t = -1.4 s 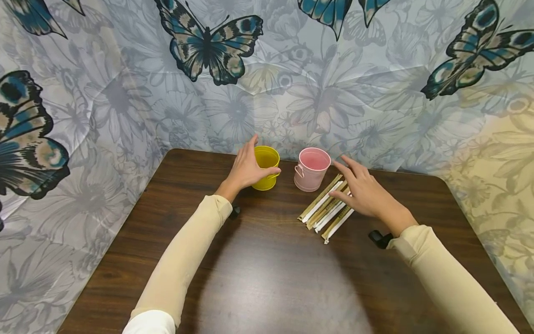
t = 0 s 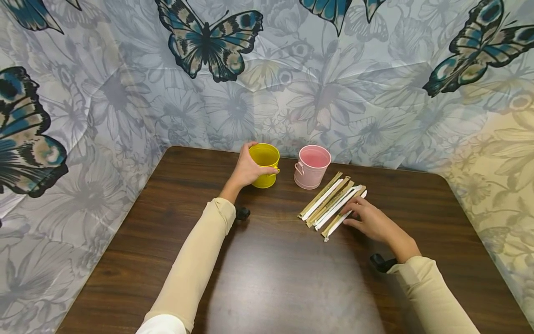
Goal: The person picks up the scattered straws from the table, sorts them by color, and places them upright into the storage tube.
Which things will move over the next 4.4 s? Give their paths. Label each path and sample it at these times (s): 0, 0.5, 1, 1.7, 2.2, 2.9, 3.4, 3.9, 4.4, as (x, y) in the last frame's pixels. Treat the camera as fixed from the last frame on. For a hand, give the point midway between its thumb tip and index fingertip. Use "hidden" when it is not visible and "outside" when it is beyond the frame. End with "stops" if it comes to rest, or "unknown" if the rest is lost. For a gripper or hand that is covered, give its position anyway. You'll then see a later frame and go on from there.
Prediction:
white paper-wrapped straw: (345, 216) (347, 216) (345, 218) (334, 200) (320, 185) (293, 155) (275, 138) (259, 136) (259, 143)
right hand: (351, 219) (350, 222) (348, 222) (342, 200) (329, 187) (301, 160) (281, 141) (264, 137) (265, 145)

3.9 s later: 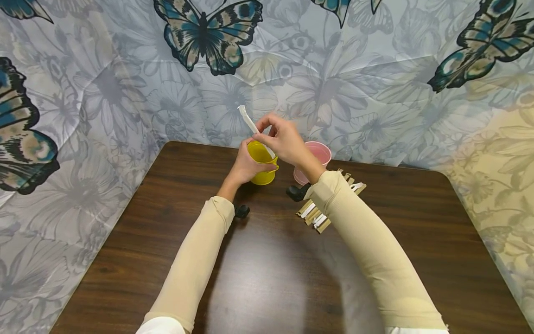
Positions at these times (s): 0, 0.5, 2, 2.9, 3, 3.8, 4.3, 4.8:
white paper-wrapped straw: (258, 133) (258, 139) (250, 153) stops
white paper-wrapped straw: (321, 220) (321, 220) (321, 220) (321, 220) (321, 220) (338, 209) (338, 208) (330, 205)
right hand: (263, 134) (265, 141) (312, 185) (339, 209) (339, 210) (338, 213) (338, 214) (332, 206)

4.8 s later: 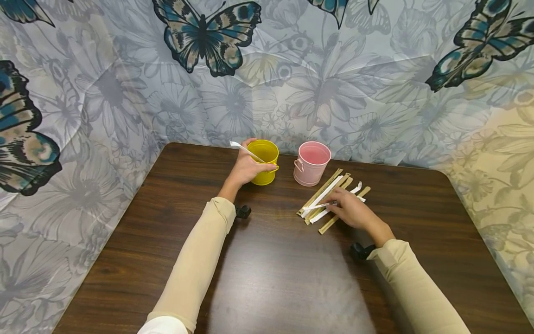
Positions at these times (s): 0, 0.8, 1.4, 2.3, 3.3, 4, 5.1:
white paper-wrapped straw: (330, 204) (308, 174) (284, 140) (249, 136) (252, 157) stops
right hand: (332, 206) (313, 177) (287, 140) (252, 137) (265, 154) (296, 184) (336, 208)

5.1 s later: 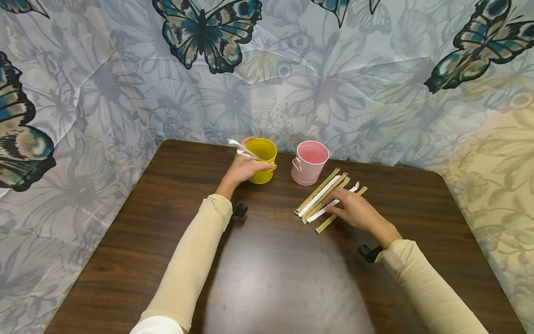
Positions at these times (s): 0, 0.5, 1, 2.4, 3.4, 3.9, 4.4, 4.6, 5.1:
white paper-wrapped straw: (334, 203) (334, 204) (335, 208) (303, 169) (265, 128) (255, 141) (254, 153) (261, 157) (261, 157)
right hand: (333, 207) (333, 210) (331, 213) (308, 170) (267, 124) (258, 138) (258, 142) (264, 144) (295, 171)

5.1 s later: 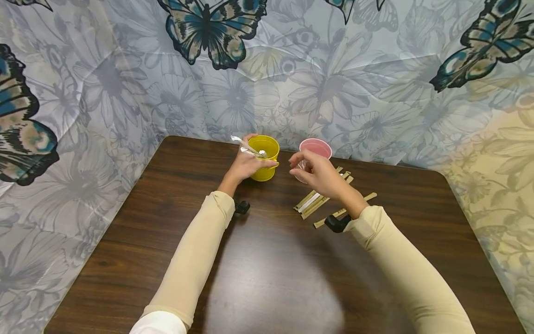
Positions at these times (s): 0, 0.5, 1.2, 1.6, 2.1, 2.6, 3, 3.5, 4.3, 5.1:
white paper-wrapped straw: (316, 197) (316, 197) (320, 195) (321, 196) (321, 197) (321, 198) (322, 198) (317, 184) (288, 136) (259, 130)
right hand: (298, 169) (316, 194) (322, 200) (322, 204) (322, 204) (322, 205) (319, 200) (319, 184) (292, 132) (261, 126)

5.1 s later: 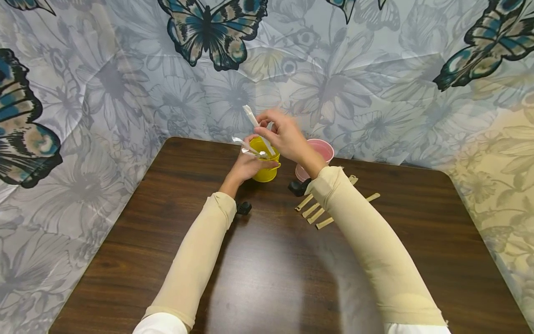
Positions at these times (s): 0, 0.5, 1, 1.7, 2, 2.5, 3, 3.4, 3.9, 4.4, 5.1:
white paper-wrapped straw: (260, 131) (258, 135) (262, 145) stops
left hand: (275, 149) (275, 149) (275, 148) (269, 153) (263, 161) (278, 181) (319, 163) (321, 149) (321, 148) (322, 149) (329, 150)
right hand: (262, 127) (261, 132) (273, 138) (306, 165) (315, 175) (334, 190) (338, 209) (340, 214) (345, 219) (345, 220) (341, 219)

